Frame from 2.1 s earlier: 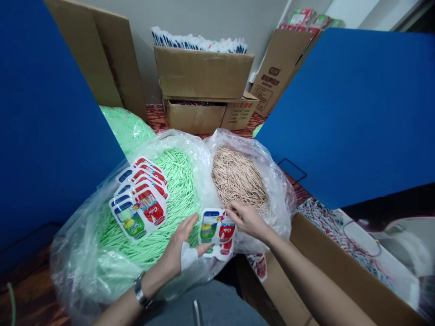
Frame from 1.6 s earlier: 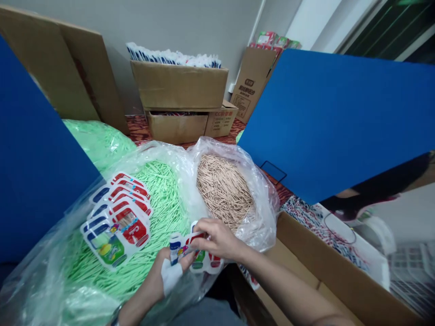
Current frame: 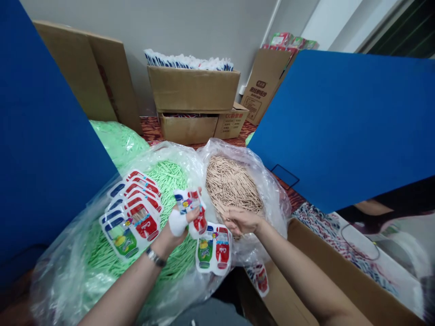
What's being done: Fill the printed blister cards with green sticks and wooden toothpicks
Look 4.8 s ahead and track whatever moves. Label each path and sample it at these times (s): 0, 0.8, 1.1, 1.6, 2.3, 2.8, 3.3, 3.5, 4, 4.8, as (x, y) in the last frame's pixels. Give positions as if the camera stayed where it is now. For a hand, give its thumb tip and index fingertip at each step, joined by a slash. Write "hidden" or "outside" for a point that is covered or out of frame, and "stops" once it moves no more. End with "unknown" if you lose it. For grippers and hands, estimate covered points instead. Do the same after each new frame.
printed cola and lime pouch: (190, 211) (184, 214) (180, 227) (177, 232) (190, 235) (190, 230) (182, 228) (174, 230) (161, 227) (141, 226)
small bunch of tan sticks: hidden hidden hidden (234, 225) (224, 202) (209, 203) (191, 219) hidden hidden hidden
left hand: (202, 211)/(203, 195) (196, 212)/(196, 204) (194, 225)/(191, 218) (193, 235)/(189, 227) (199, 239)/(195, 238) (194, 239)/(194, 236) (185, 235)/(184, 236) (181, 233)/(177, 236) (161, 223)/(151, 206) (145, 227)/(137, 231)
right hand: (222, 215)/(227, 221) (217, 199)/(215, 199) (220, 195)/(216, 195) (227, 216)/(229, 214) (226, 180)/(225, 188) (206, 201)/(197, 210) (197, 212)/(195, 194) (180, 221)/(170, 214) (161, 212)/(163, 193) (175, 232)/(176, 233)

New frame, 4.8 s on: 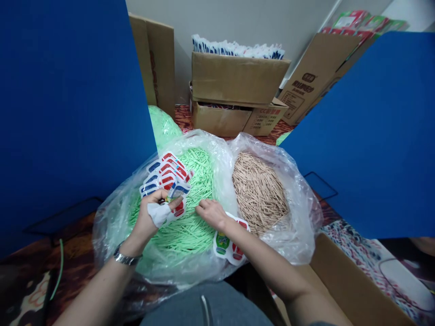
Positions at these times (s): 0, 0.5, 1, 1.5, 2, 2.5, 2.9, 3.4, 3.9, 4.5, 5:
printed cola and lime pouch: (177, 199) (187, 214) (183, 217) (180, 205) (182, 203) (176, 197) (177, 199) (193, 204) (196, 208) (194, 201) (193, 207)
single tan stick: hidden (226, 187) (196, 210) hidden hidden hidden hidden hidden hidden hidden hidden
small bunch of green sticks: hidden hidden hidden hidden hidden (203, 207) (209, 199) (225, 171) (221, 176) (215, 188) hidden
left hand: (180, 200)/(173, 203) (185, 227)/(177, 229) (183, 230)/(179, 229) (180, 218)/(176, 217) (184, 215)/(174, 220) (180, 207)/(173, 211) (180, 208)/(176, 210) (196, 218)/(193, 218) (197, 220)/(195, 218) (195, 216)/(193, 215) (193, 217)/(191, 215)
right hand: (198, 213)/(199, 214) (227, 190)/(238, 172) (206, 215)/(202, 211) (210, 215)/(210, 215) (206, 215)/(208, 216) (202, 210)/(205, 214) (206, 199)/(204, 202) (216, 176)/(212, 176) (212, 180)/(208, 178) (207, 192)/(200, 189) (201, 202)/(195, 181)

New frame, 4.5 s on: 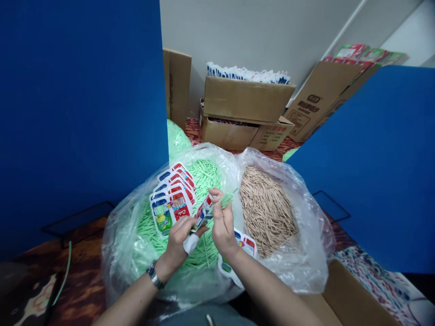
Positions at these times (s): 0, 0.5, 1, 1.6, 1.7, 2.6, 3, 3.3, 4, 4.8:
printed cola and lime pouch: (203, 212) (202, 217) (203, 220) (202, 220) (196, 217) (197, 224) (172, 215) (168, 213) (173, 210) (178, 207)
left hand: (203, 227)/(202, 226) (201, 228)/(199, 225) (193, 224)/(193, 224) (194, 235)/(197, 227) (194, 229)/(190, 210) (197, 232)/(196, 229) (166, 221)/(157, 211) (164, 219)/(150, 202) (167, 210)/(151, 196) (170, 207)/(150, 191)
right hand: (217, 204)/(211, 200) (211, 213)/(207, 192) (214, 207)/(208, 202) (210, 208)/(208, 206) (211, 214)/(206, 213) (211, 224)/(205, 211) (188, 207)/(190, 211) (179, 203)/(185, 190) (172, 198)/(178, 189) (179, 172)/(178, 175)

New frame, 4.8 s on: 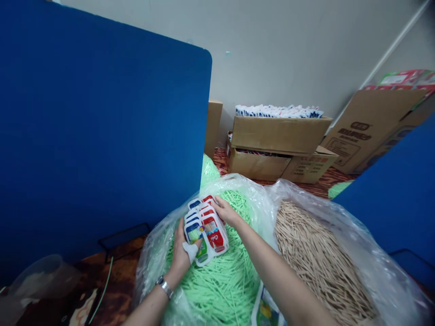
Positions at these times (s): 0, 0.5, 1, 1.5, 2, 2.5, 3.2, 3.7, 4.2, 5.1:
stack of filled printed pouches: (205, 230) (221, 252) (230, 248) (348, 299) (350, 315) (332, 314) (339, 319) (332, 314) (329, 312) (325, 311)
left hand: (199, 237)/(182, 217) (209, 259)/(202, 224) (215, 251)/(211, 226) (291, 296)/(276, 259) (283, 312)/(267, 260) (278, 322)/(269, 274) (277, 324)/(276, 289) outside/(278, 291) (278, 323)/(279, 289) (277, 319)/(280, 293)
right hand: (211, 201)/(209, 204) (229, 239)/(226, 240) (221, 295)/(232, 234) (315, 316)/(329, 255) (308, 324)/(313, 283) outside/(314, 285) outside outside outside outside

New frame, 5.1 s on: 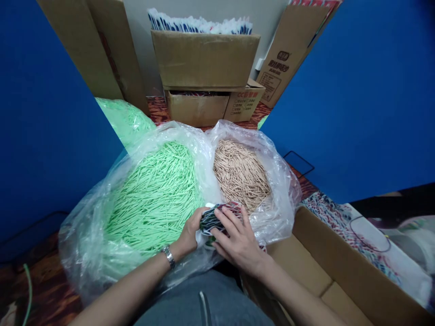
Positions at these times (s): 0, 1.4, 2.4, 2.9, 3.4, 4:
stack of filled printed pouches: (220, 218) (223, 220) (270, 230) (298, 278) (272, 265) (265, 269)
left hand: (212, 228)/(213, 211) (214, 229)/(213, 210) (259, 247)/(252, 216) (297, 296)/(290, 284) (279, 279)/(271, 268) (264, 306)/(269, 290)
right hand: (215, 240)/(214, 231) (237, 250)/(246, 202) (281, 256)/(288, 215) (303, 285)/(290, 255) (270, 271)/(267, 247) (269, 282)/(284, 260)

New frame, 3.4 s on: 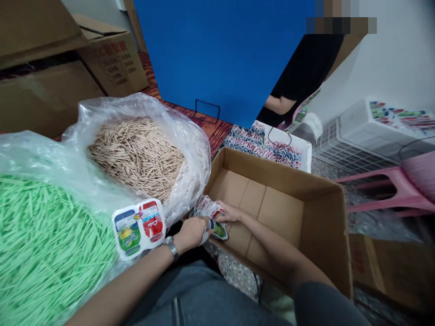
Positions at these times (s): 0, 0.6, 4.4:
printed cola and lime pouch: (139, 228) (139, 228) (76, 272)
left hand: (213, 231)/(209, 225) (195, 272)/(200, 253) (97, 271)/(60, 238)
right hand: (216, 223)/(212, 204) (224, 228)/(229, 203) (20, 300)/(54, 289)

